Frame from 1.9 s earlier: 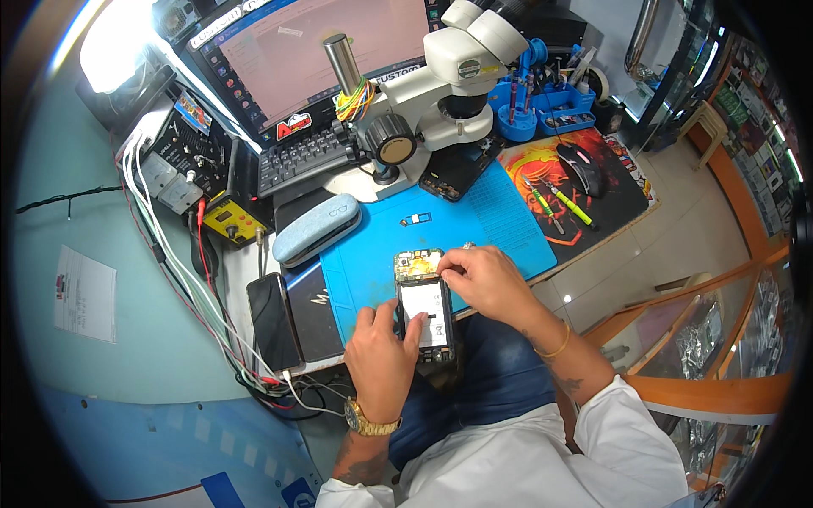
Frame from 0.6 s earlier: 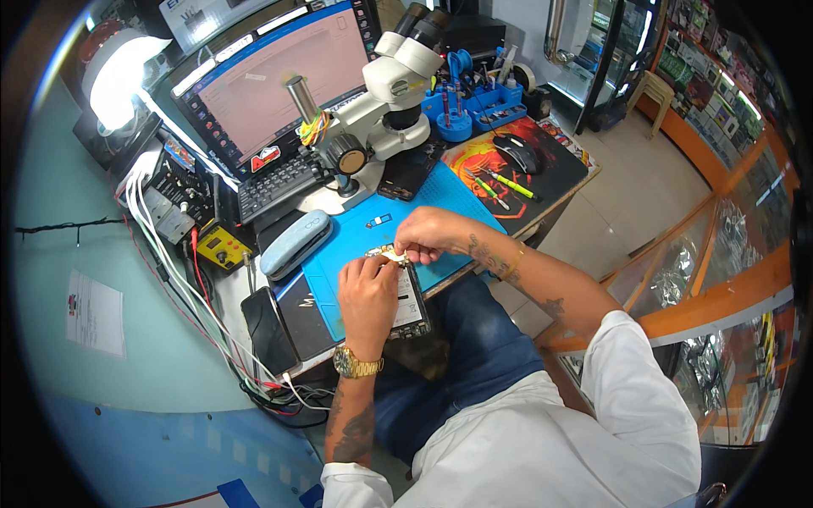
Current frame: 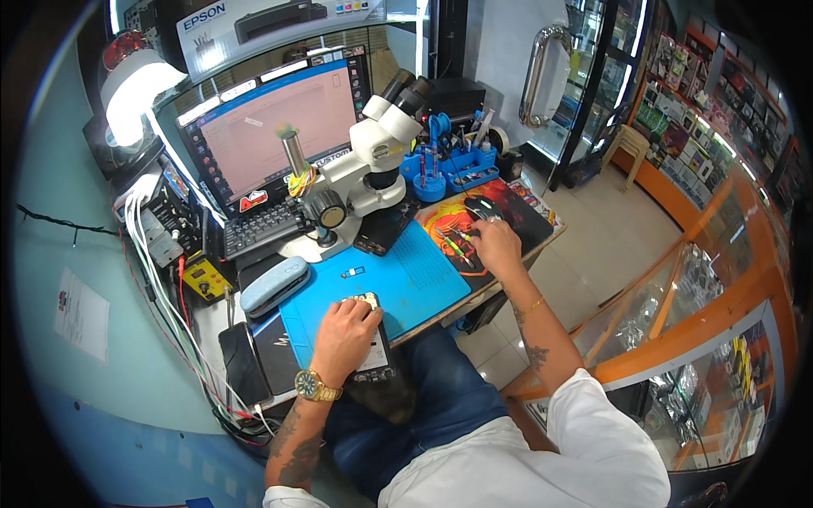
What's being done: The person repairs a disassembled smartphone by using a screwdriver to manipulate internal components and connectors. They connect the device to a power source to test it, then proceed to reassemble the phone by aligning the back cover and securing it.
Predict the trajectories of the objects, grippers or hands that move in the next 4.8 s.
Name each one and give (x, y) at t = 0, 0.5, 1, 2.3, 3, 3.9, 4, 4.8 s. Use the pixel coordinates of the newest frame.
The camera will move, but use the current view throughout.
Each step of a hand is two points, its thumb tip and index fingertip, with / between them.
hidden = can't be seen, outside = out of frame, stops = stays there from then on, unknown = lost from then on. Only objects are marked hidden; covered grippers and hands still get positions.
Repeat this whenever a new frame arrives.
neon yellow screwdriver: (475, 216) (405, 226) (398, 228) stops
green and yellow screwdriver with silver cap: (456, 249) (453, 246) (450, 244) (388, 297) (385, 342) (397, 336) (397, 329) (386, 293)
left hand: (368, 325)/(377, 313) (383, 315)/(378, 306) (345, 318)/(345, 309) (353, 333)/(350, 322) (352, 326)/(349, 321) (360, 321)/(356, 317) (360, 321)/(356, 317) (363, 322)/(363, 314)
right hand: (475, 238)/(475, 231) (419, 227)/(414, 222) (454, 250)/(464, 245) (392, 323)/(388, 313) (397, 347)/(384, 333) (396, 337)/(386, 327) (394, 333)/(387, 322) (389, 311)/(385, 308)

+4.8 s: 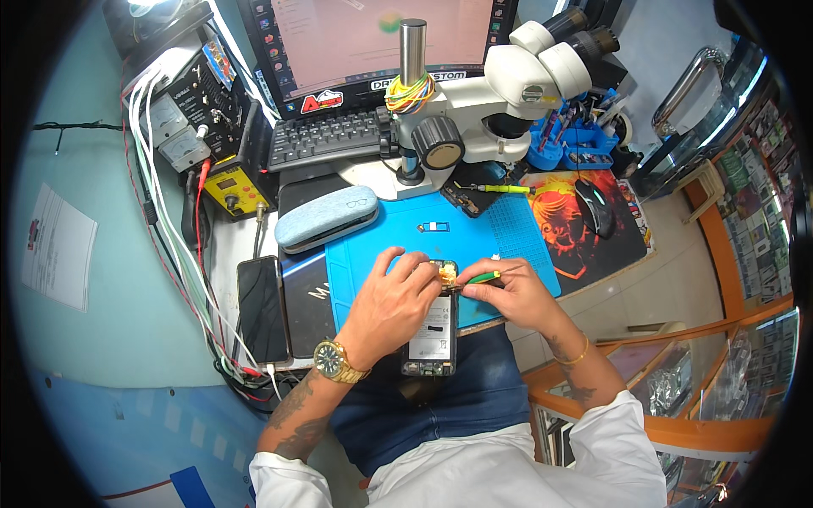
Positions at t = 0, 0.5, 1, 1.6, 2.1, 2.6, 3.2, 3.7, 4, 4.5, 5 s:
green and yellow screwdriver with silver cap: (483, 278) (473, 283) (455, 242) (446, 242) (472, 246) (460, 257) (451, 256) (438, 248) (430, 240) (463, 266) (498, 294)
left hand: (431, 294)/(433, 284) (426, 298)/(427, 289) (429, 291)/(424, 282) (432, 286)/(426, 281) (430, 286)/(424, 280) (422, 294)/(424, 286) (426, 295)/(426, 281) (432, 287)/(423, 274) (431, 284)/(422, 271) (437, 291)/(432, 281) (438, 288)/(429, 280)
right hand: (467, 290)/(461, 283) (458, 292)/(456, 287) (444, 263)/(440, 261) (441, 261)/(448, 245) (472, 230)/(470, 232) (466, 249)/(463, 244) (451, 253)/(448, 247) (434, 245)/(438, 245) (425, 242)/(430, 242) (488, 282)/(480, 264) (491, 307)/(471, 287)

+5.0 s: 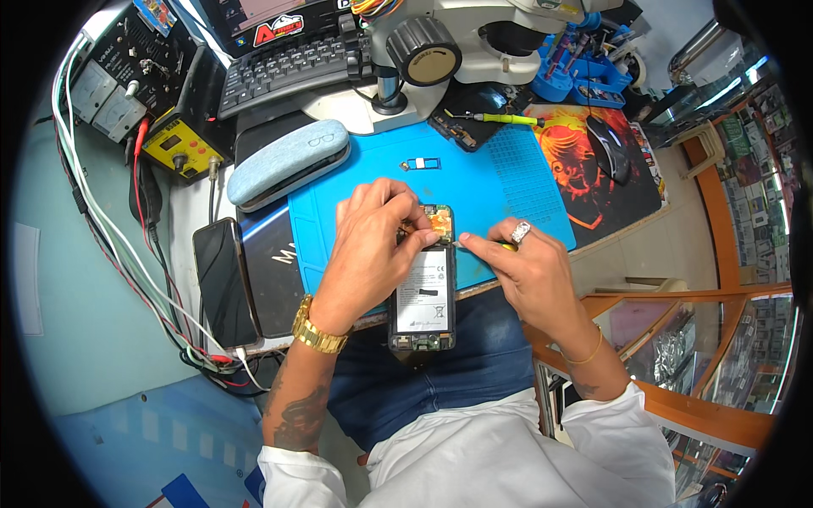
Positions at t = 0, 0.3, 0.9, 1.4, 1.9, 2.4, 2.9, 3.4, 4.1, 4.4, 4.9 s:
green and yellow screwdriver with silver cap: (504, 245) (503, 245) (493, 243) hidden hidden hidden hidden hidden hidden (479, 224) (479, 212)
right hand: (496, 261)/(471, 237) (493, 257)/(464, 237) (487, 257)/(458, 238) (480, 246)/(456, 231) (478, 236)/(457, 224) (481, 249)/(452, 229) (483, 254)/(453, 235) (474, 243)/(454, 232) (471, 226)/(462, 217) (456, 232)/(460, 208) (458, 225)/(454, 202)

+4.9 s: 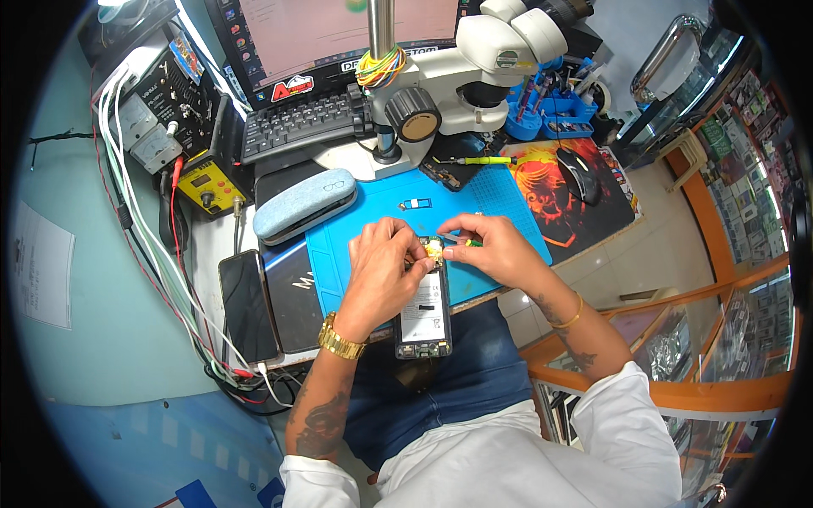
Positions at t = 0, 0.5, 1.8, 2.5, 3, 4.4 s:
green and yellow screwdriver with silver cap: (466, 241) hidden (468, 266) hidden hidden hidden
left hand: (428, 265)/(417, 260) (414, 263)/(411, 255) (415, 260)/(419, 239) stops
right hand: (449, 253)/(445, 235) (460, 268)/(449, 253) (462, 277)/(443, 264) (463, 270)/(440, 259) stops

